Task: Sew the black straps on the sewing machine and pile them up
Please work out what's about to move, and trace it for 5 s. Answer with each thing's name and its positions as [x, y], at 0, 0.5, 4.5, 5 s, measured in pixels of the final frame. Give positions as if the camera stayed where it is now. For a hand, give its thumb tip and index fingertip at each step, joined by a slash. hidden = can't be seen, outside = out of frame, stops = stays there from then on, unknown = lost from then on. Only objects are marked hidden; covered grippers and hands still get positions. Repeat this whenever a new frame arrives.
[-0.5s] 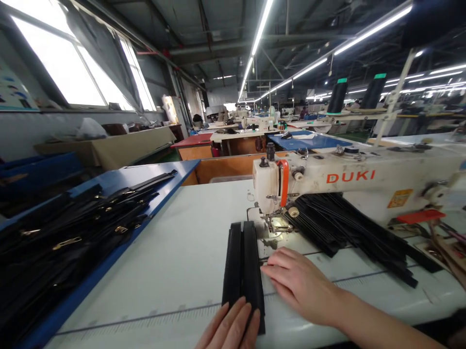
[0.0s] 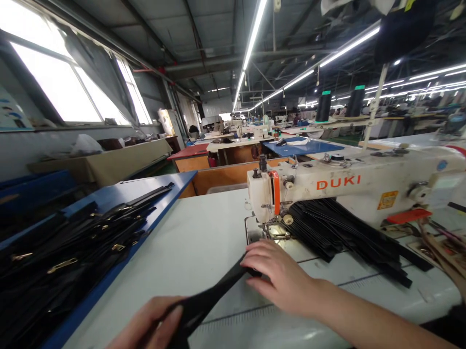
black zippered strap panel: [211, 296] [191, 282] [111, 276] [111, 276]
right hand: [250, 284]/[240, 272] [262, 252]/[251, 246] unknown

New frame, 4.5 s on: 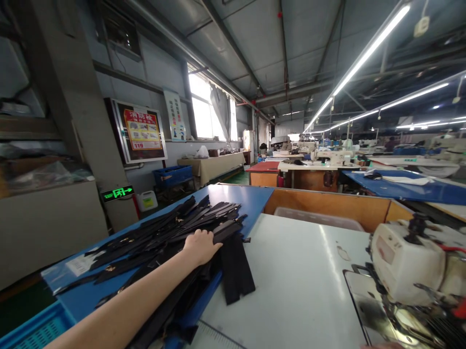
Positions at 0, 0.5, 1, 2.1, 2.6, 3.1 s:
black zippered strap panel: hidden hidden [285, 330] hidden hidden [367, 331]
left hand: [218, 244]/[214, 237] [219, 234]/[216, 227] [298, 294]/[293, 279] unknown

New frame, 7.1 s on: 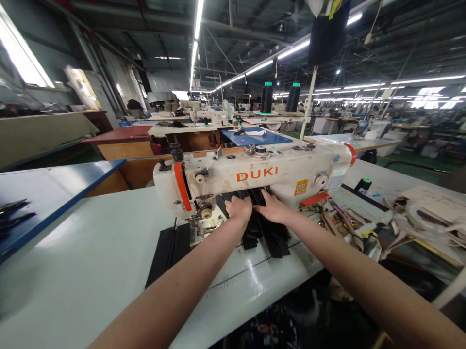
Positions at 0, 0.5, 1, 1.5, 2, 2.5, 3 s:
stack of black strips: [258, 219] [261, 221] [264, 220] [268, 216] [264, 213] stops
right hand: [254, 206]/[256, 197] [258, 207]/[257, 198] [259, 202]/[259, 192] [290, 245]/[285, 211] [269, 223]/[268, 200] [274, 238]/[267, 216] [266, 237]/[261, 215]

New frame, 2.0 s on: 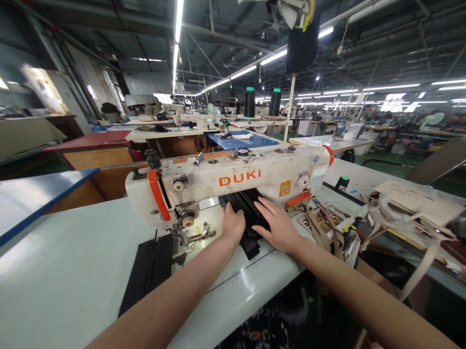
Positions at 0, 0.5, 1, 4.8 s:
black zippered strap panel: [149, 272] [149, 272] [149, 272] [139, 331]
left hand: [240, 204]/[235, 201] [241, 203]/[234, 199] [236, 198]/[230, 195] outside/[97, 321]
right hand: [255, 227]/[253, 203] [260, 241]/[253, 220] [252, 241]/[246, 219] [157, 330]/[144, 323]

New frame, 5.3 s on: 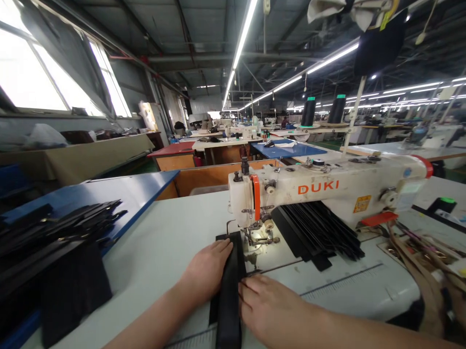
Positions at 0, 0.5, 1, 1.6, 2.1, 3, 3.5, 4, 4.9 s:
black zippered strap panel: [228, 289] [229, 289] [230, 288] [243, 312] [244, 300] [245, 300] [246, 296] [245, 303] [246, 322]
left hand: [223, 265]/[236, 247] [224, 272]/[233, 247] [225, 273]/[233, 246] [223, 309]/[249, 273] [230, 289]/[254, 264] [227, 294]/[249, 265] [229, 294]/[251, 266] [230, 291]/[251, 270] [243, 277]/[252, 268]
right hand: [242, 320]/[237, 305] [242, 327]/[239, 303] [241, 297]/[243, 295] [248, 333]/[244, 316] [244, 330]/[238, 300] [251, 323]/[238, 307] unknown

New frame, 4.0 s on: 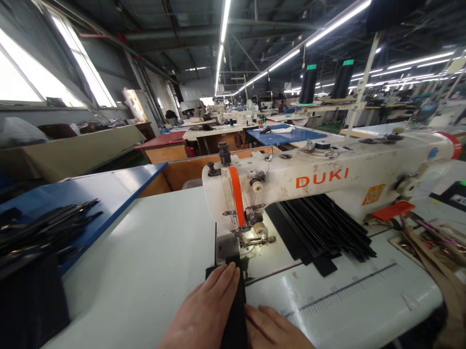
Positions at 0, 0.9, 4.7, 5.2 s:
black zippered strap panel: [235, 318] [234, 348] [236, 316] [236, 313]
left hand: [215, 308]/[242, 278] [232, 289]/[242, 276] unknown
right hand: [241, 345]/[228, 329] [241, 310]/[248, 313] outside outside

